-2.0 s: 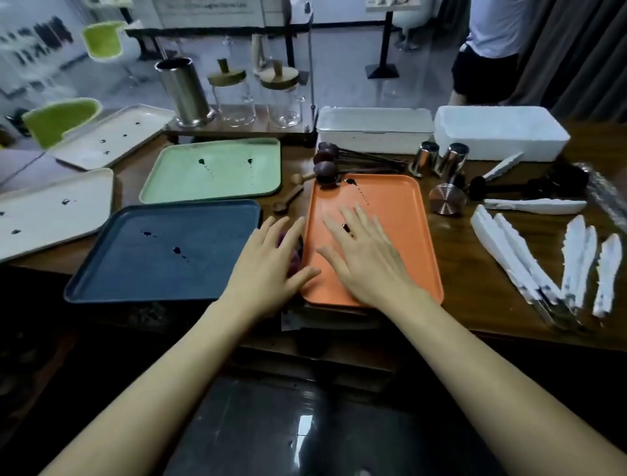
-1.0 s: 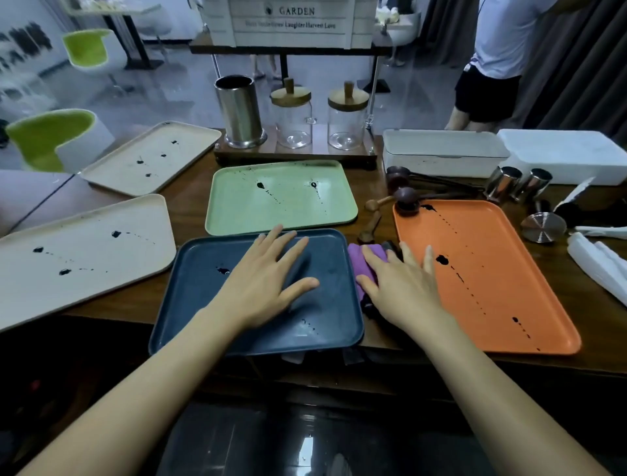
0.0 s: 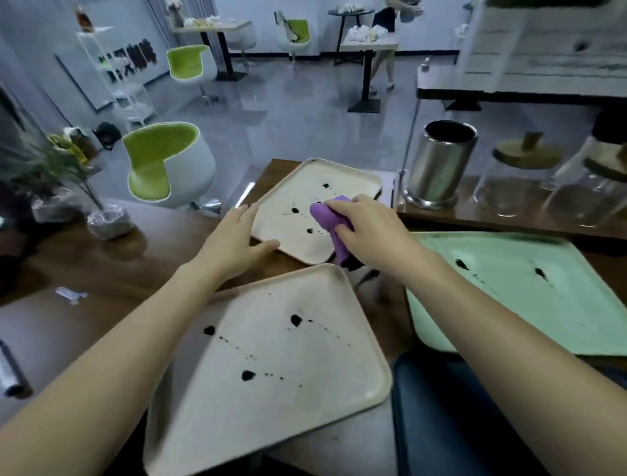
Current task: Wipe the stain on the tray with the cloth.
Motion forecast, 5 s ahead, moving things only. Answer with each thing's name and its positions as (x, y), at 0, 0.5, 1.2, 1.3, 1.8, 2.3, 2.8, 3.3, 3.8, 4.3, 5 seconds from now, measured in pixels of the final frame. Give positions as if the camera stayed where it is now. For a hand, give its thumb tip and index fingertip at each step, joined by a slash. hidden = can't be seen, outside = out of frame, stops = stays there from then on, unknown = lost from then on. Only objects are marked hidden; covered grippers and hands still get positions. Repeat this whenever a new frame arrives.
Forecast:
purple and brown cloth: (333, 224) (303, 240) (322, 191) (322, 190) (281, 222) (318, 189) (270, 216) (296, 188) (271, 227) (289, 228) (334, 202)
left hand: (277, 240)/(253, 201) (265, 232)/(248, 217) (270, 233)/(245, 203) (269, 233)/(245, 203) (268, 231)/(247, 203) (269, 234)/(247, 204) (268, 232)/(245, 203) (268, 234)/(246, 204) (267, 233)/(242, 204) (266, 233)/(247, 203) (268, 232)/(249, 202)
right hand: (343, 223)/(328, 216) (292, 237)/(286, 230) (314, 187)/(313, 182) (311, 190)/(311, 182) (272, 225)/(263, 205) (312, 188)/(310, 183) (260, 217)/(254, 201) (289, 188)/(289, 185) (267, 226)/(253, 215) (289, 228)/(279, 211) (326, 209)/(326, 186)

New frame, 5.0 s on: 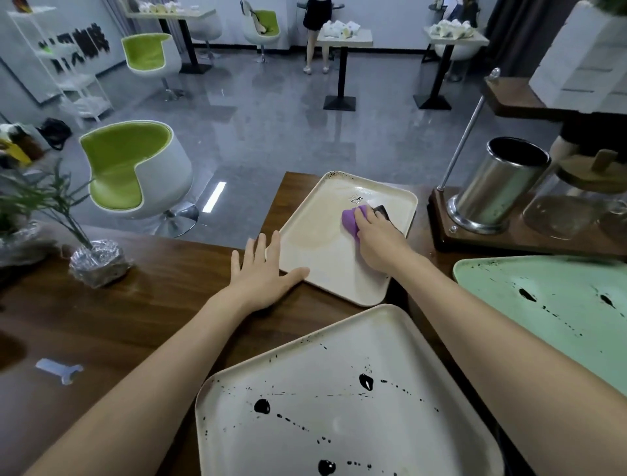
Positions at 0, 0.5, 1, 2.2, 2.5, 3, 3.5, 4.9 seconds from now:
purple and brown cloth: (359, 220) (328, 238) (304, 238) (345, 194) (361, 200) (352, 224) (320, 237) (384, 228)
beige tray: (344, 236) (352, 235) (351, 235) (347, 240) (346, 240) (330, 234) (338, 239) (343, 247)
left hand: (304, 265)/(274, 228) (325, 262)/(290, 213) (325, 267)/(287, 205) (322, 263)/(293, 218) (314, 263)/(292, 214) (280, 235)/(259, 209) (299, 254)/(258, 219) (304, 261)/(271, 222)
right hand: (364, 233)/(360, 207) (336, 247)/(324, 229) (308, 245)/(293, 227) (349, 199)/(345, 192) (365, 205)/(361, 200) (347, 233)/(348, 211) (324, 252)/(313, 231) (386, 247)/(383, 221)

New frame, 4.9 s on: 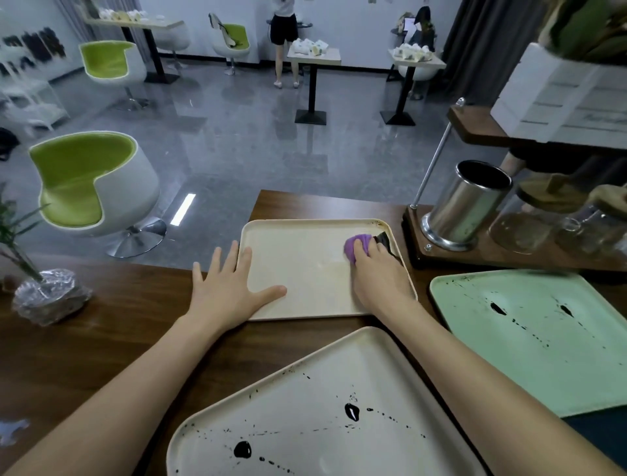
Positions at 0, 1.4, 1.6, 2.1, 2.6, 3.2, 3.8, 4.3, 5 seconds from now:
purple and brown cloth: (362, 247) (373, 236) (369, 232) (367, 231) (375, 273) (365, 246) (259, 267) (320, 236) (287, 298)
left hand: (283, 285)/(247, 244) (293, 287)/(273, 246) (292, 285)/(272, 244) (292, 287)/(273, 245) (285, 274)/(272, 245) (257, 258)/(249, 230) (252, 280)/(240, 251) (278, 310)/(241, 256) (279, 313)/(241, 255)
right hand: (365, 266)/(361, 240) (368, 255)/(377, 247) (357, 246)/(374, 234) (351, 247)/(370, 225) (378, 292)/(376, 273) (361, 268)/(365, 241) (259, 288)/(252, 263) (319, 249)/(318, 231) (321, 297)/(281, 308)

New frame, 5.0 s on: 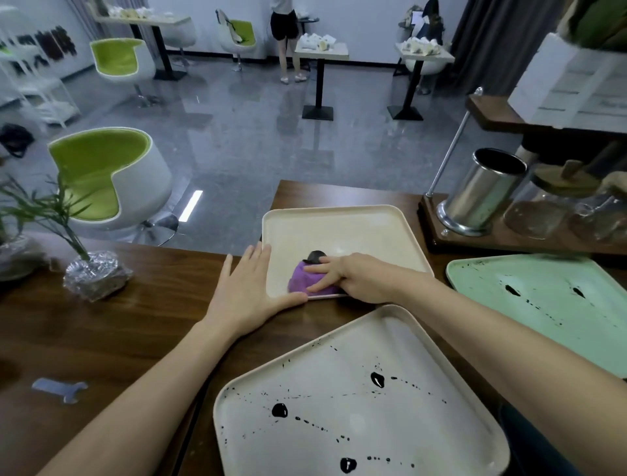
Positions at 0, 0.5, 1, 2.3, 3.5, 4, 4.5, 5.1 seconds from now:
purple and brown cloth: (312, 278) (326, 251) (382, 223) (313, 262) outside (289, 373) (298, 429) (336, 353)
beige tray: (353, 402) (353, 402) (353, 402) (353, 402) (349, 368) (354, 368) (350, 362) (346, 363)
left hand: (306, 290)/(267, 238) (307, 290)/(269, 241) (304, 292)/(279, 252) (306, 285)/(268, 231) outside/(244, 459) outside/(225, 436) outside/(225, 432) outside/(225, 435)
right hand: (344, 277)/(306, 287) (334, 269)/(317, 252) (382, 238)/(379, 226) (337, 271)/(306, 262) outside (308, 393)/(280, 368) (326, 460)/(293, 435) (350, 381)/(327, 347)

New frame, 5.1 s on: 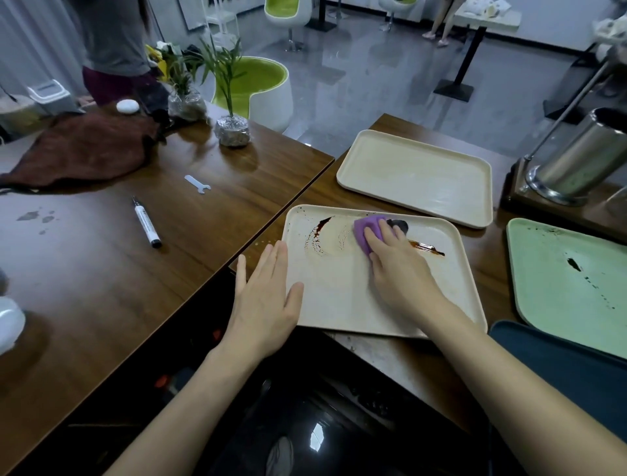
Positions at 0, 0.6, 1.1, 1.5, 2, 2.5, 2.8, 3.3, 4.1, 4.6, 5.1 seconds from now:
purple and brown cloth: (373, 233) (300, 245) (297, 222) (379, 241) (344, 276) (341, 265) (407, 272) (377, 223) (429, 224) (307, 212) (332, 274)
left hand: (296, 279)/(280, 239) (294, 280)/(278, 238) (292, 277)/(275, 236) (290, 273)/(273, 235) (288, 273)/(273, 236) (288, 273)/(273, 236) (289, 274)/(276, 236) (294, 276)/(279, 235) (291, 277)/(279, 235) (293, 277)/(284, 236) (313, 282)/(276, 232)
right hand: (376, 254)/(368, 229) (308, 261)/(285, 244) (303, 247)/(289, 227) (386, 260)/(373, 235) (360, 304)/(338, 276) (342, 304)/(336, 262) (410, 306)/(403, 264) (367, 251)/(369, 219) (427, 247)/(425, 232) (301, 239)/(296, 209) (353, 298)/(322, 274)

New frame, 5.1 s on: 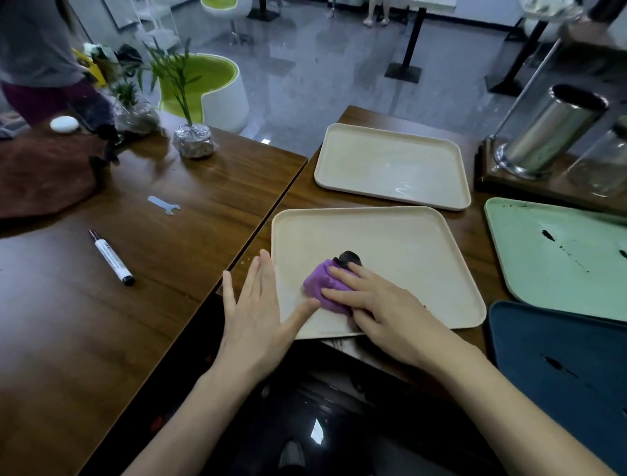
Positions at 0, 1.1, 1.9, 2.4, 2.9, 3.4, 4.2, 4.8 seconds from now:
purple and brown cloth: (330, 284) (365, 268) (294, 270) (290, 228) (398, 267) (378, 219) (419, 233) (301, 276)
beige tray: (370, 271) (379, 263) (383, 261) (383, 262) (372, 264) (375, 264) (369, 263) (379, 263)
left hand: (315, 298)/(263, 247) (295, 261)/(282, 229) (270, 267)/(261, 237) (271, 267)/(270, 244) (292, 265)/(284, 236) (280, 267)/(280, 233) (275, 273)/(278, 235) (295, 259)/(277, 225)
right hand: (355, 305)/(319, 285) (380, 268)/(371, 242) (308, 289)/(295, 259) (296, 233)/(291, 205) (421, 285)/(415, 245) (384, 230)/(393, 210) (433, 245)/(432, 215) (315, 297)/(299, 254)

